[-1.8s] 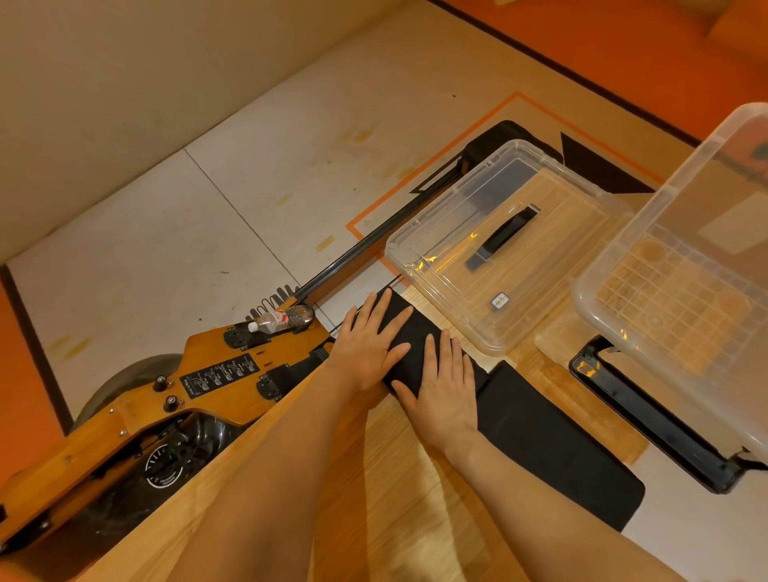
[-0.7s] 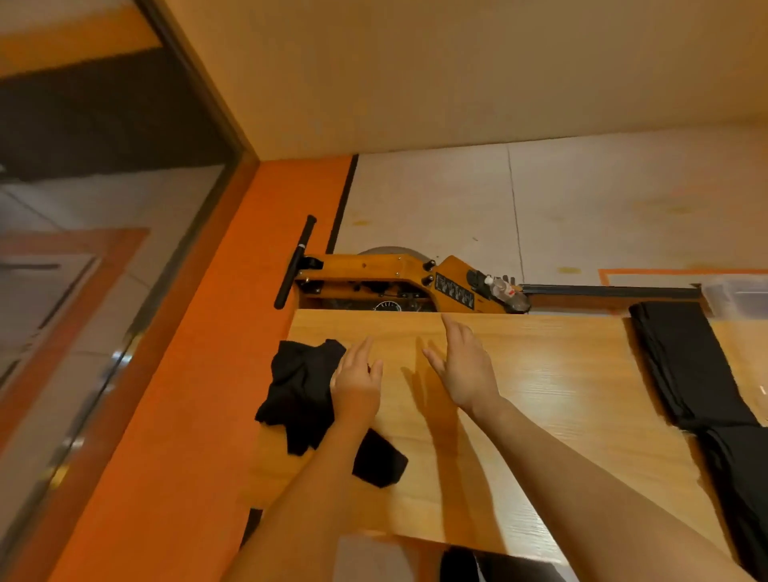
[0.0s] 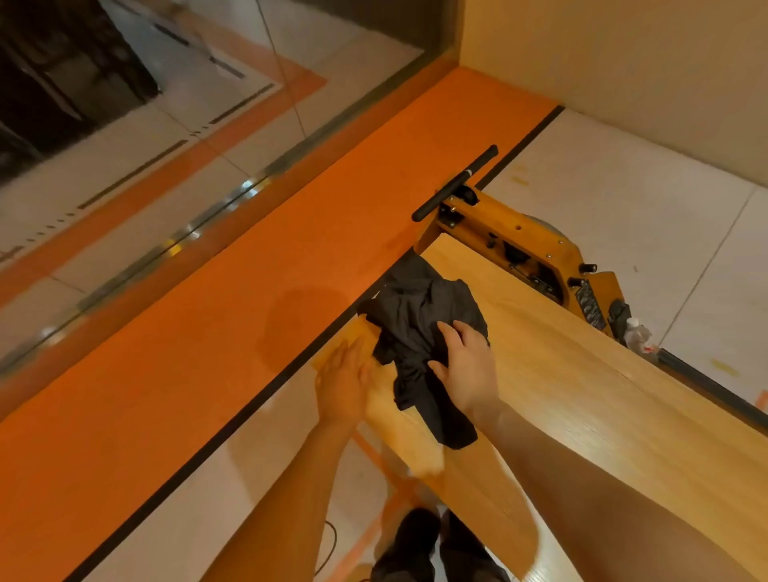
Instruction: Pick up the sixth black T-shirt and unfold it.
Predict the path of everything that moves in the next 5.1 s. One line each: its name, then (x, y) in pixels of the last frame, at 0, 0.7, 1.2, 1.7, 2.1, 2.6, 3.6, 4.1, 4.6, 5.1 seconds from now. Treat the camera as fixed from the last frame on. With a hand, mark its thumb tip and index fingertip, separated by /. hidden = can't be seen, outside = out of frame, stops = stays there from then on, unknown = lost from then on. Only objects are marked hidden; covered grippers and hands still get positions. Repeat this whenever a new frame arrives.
black sleeveless T-shirt: (426, 314) (445, 318) (464, 322) (463, 326) (466, 328) (472, 347) (490, 346) (488, 343) (498, 334) (530, 324)
left hand: (366, 363)/(357, 337) (399, 354)/(388, 329) (412, 352)/(401, 328) (407, 343)/(398, 318) (413, 339)/(403, 319) (398, 334)/(384, 316) (450, 307)/(440, 293) (462, 308)/(452, 311) (493, 285)/(473, 298) (516, 308)/(510, 329)
right hand: (432, 360)/(443, 321) (523, 334)/(521, 339) (505, 345)/(518, 342) (468, 333)/(464, 333) (467, 325)/(468, 345) (411, 311)/(410, 300) (450, 295)/(455, 293) (475, 269)/(484, 269) (524, 233)/(538, 236) (618, 219)/(630, 227)

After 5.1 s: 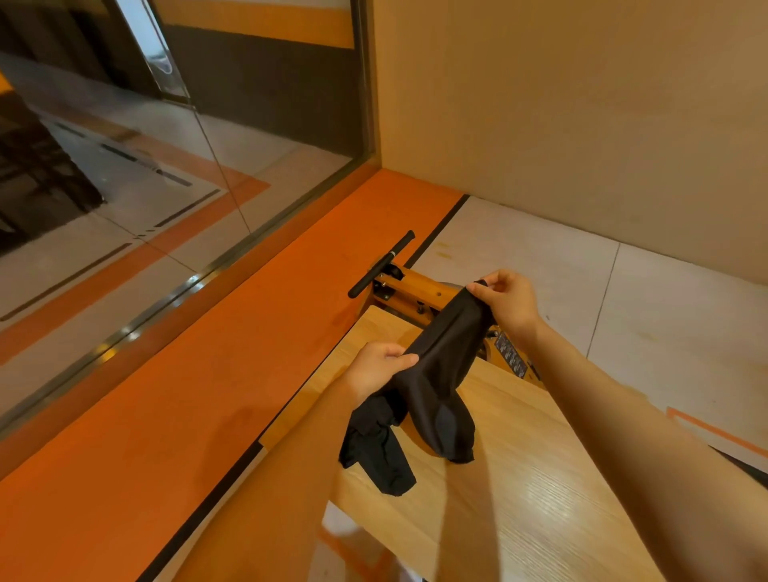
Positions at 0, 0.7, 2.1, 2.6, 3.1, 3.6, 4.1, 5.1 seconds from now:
black sleeveless T-shirt: (442, 370) (427, 402) (440, 388) (447, 386) (441, 394) (444, 390) (484, 363) (619, 282)
left hand: (416, 356)/(415, 373) (412, 356)/(412, 365) (397, 395)/(394, 388) (390, 374)/(387, 373) (377, 340)/(378, 343) (379, 340)/(380, 343) (400, 293)/(400, 295) (538, 166)/(534, 172)
right hand: (469, 283)/(476, 288) (440, 348)/(444, 340) (505, 332)/(500, 339) (527, 339)/(521, 348) (529, 384)/(523, 375) (539, 391)/(541, 381) (632, 376)/(641, 367) outside

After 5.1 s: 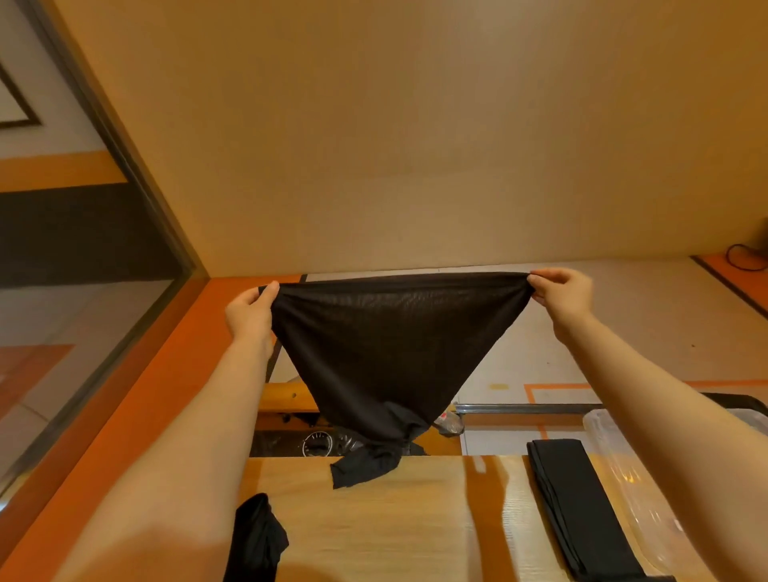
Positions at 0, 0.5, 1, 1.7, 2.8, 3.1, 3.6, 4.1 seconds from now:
black sleeveless T-shirt: (386, 354) (397, 341) (412, 445) (413, 573) (420, 551) (416, 538) (415, 530) (417, 529)
left hand: (277, 285)/(278, 290) (282, 286)/(282, 285) (271, 420)/(275, 417) outside (311, 498)/(309, 498) (321, 469)/(318, 469) (317, 454)/(311, 452) (309, 558)/(296, 547)
right hand: (531, 280)/(531, 276) (554, 281)/(555, 275) (567, 427)/(566, 420) outside (551, 530)/(547, 527) (530, 492)/(527, 487) (516, 470)/(524, 456) outside/(498, 568)

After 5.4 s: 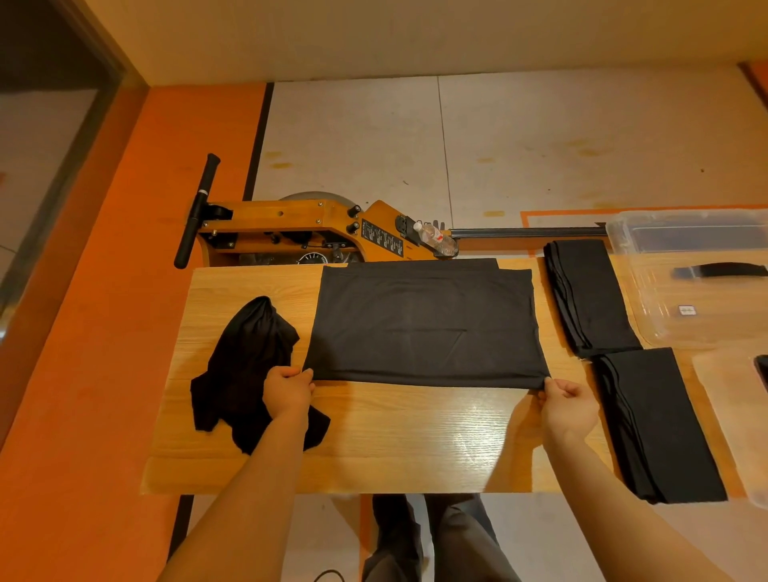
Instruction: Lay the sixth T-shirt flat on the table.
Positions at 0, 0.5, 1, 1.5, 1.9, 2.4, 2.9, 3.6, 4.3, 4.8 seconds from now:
black sleeveless T-shirt: (426, 324) (430, 352) (430, 369) (432, 377) (431, 377) (431, 377) (437, 373) (441, 368) (433, 376) (431, 375)
left hand: (307, 372)/(299, 370) (307, 420)/(300, 423) (310, 461)/(311, 468) (307, 468)/(304, 471) (314, 414)/(308, 418) (327, 355)/(315, 346) (403, 322)/(392, 283) (423, 327)/(405, 278) (329, 343)/(315, 336) (321, 344)/(315, 351)
right hand: (550, 381)/(550, 386) (564, 426)/(563, 435) (579, 456)/(573, 461) (579, 471)/(578, 475) (566, 429)/(571, 423) (524, 362)/(530, 350) (464, 305)/(472, 280) (457, 286)/(474, 262) (532, 346)/(544, 333) (539, 344)/(536, 354)

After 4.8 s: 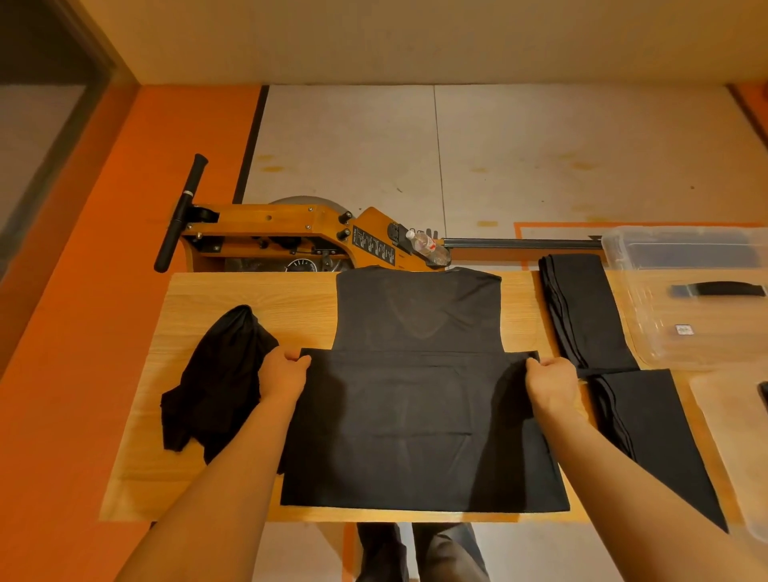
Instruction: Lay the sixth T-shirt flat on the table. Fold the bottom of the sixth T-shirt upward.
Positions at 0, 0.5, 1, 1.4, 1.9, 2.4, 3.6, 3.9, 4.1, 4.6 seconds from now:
black sleeveless T-shirt: (420, 394) (419, 378) (420, 365) (419, 356) stops
left hand: (304, 357)/(297, 366) (298, 310)/(289, 308) (306, 275)/(300, 275) (307, 265)/(302, 265) (312, 265)/(304, 265) (346, 357)/(338, 334) (318, 428)/(296, 402) (320, 425)/(310, 410) (312, 434)/(312, 419) (304, 432)/(301, 432)
right hand: (533, 362)/(529, 373) (532, 308)/(530, 308) (528, 277)/(530, 274) (524, 266)/(523, 266) (513, 264)/(524, 262) (446, 363)/(453, 339) (533, 421)/(560, 415) (545, 427)/(553, 429) (546, 434)/(547, 437) (552, 434)/(557, 438)

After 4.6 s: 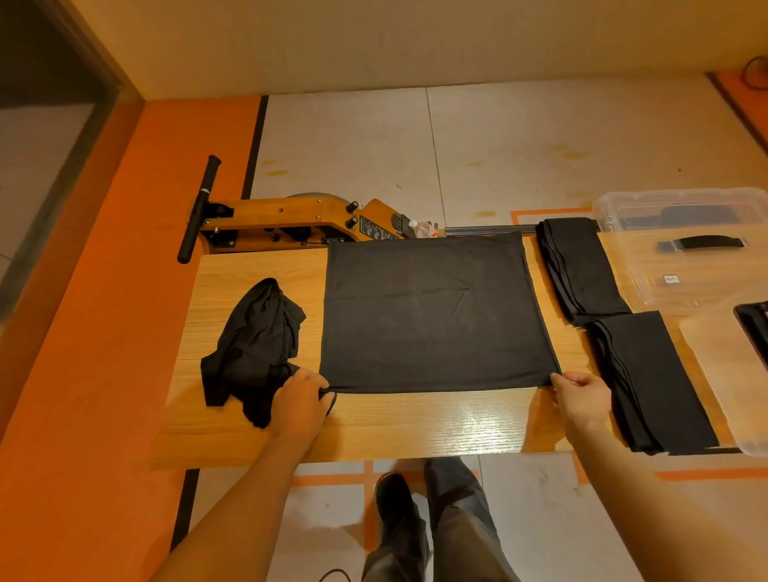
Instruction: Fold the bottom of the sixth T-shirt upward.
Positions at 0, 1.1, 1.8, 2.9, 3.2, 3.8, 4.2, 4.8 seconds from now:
black sleeveless T-shirt: (434, 314) (433, 302) (431, 285) (436, 273) stops
left hand: (332, 385)/(329, 387) (323, 349)/(327, 354) (327, 279)/(326, 281) (432, 294)/(428, 286) (435, 294)/(427, 285) (438, 289)/(430, 280) (426, 285)/(436, 279) (423, 278)/(436, 280)
right hand: (556, 375)/(562, 379) (554, 364)/(555, 351) (533, 269)/(530, 269) (448, 283)/(450, 283) (444, 288)/(443, 289) (446, 288)/(443, 289) (440, 286)/(446, 289) (453, 290)/(455, 282)

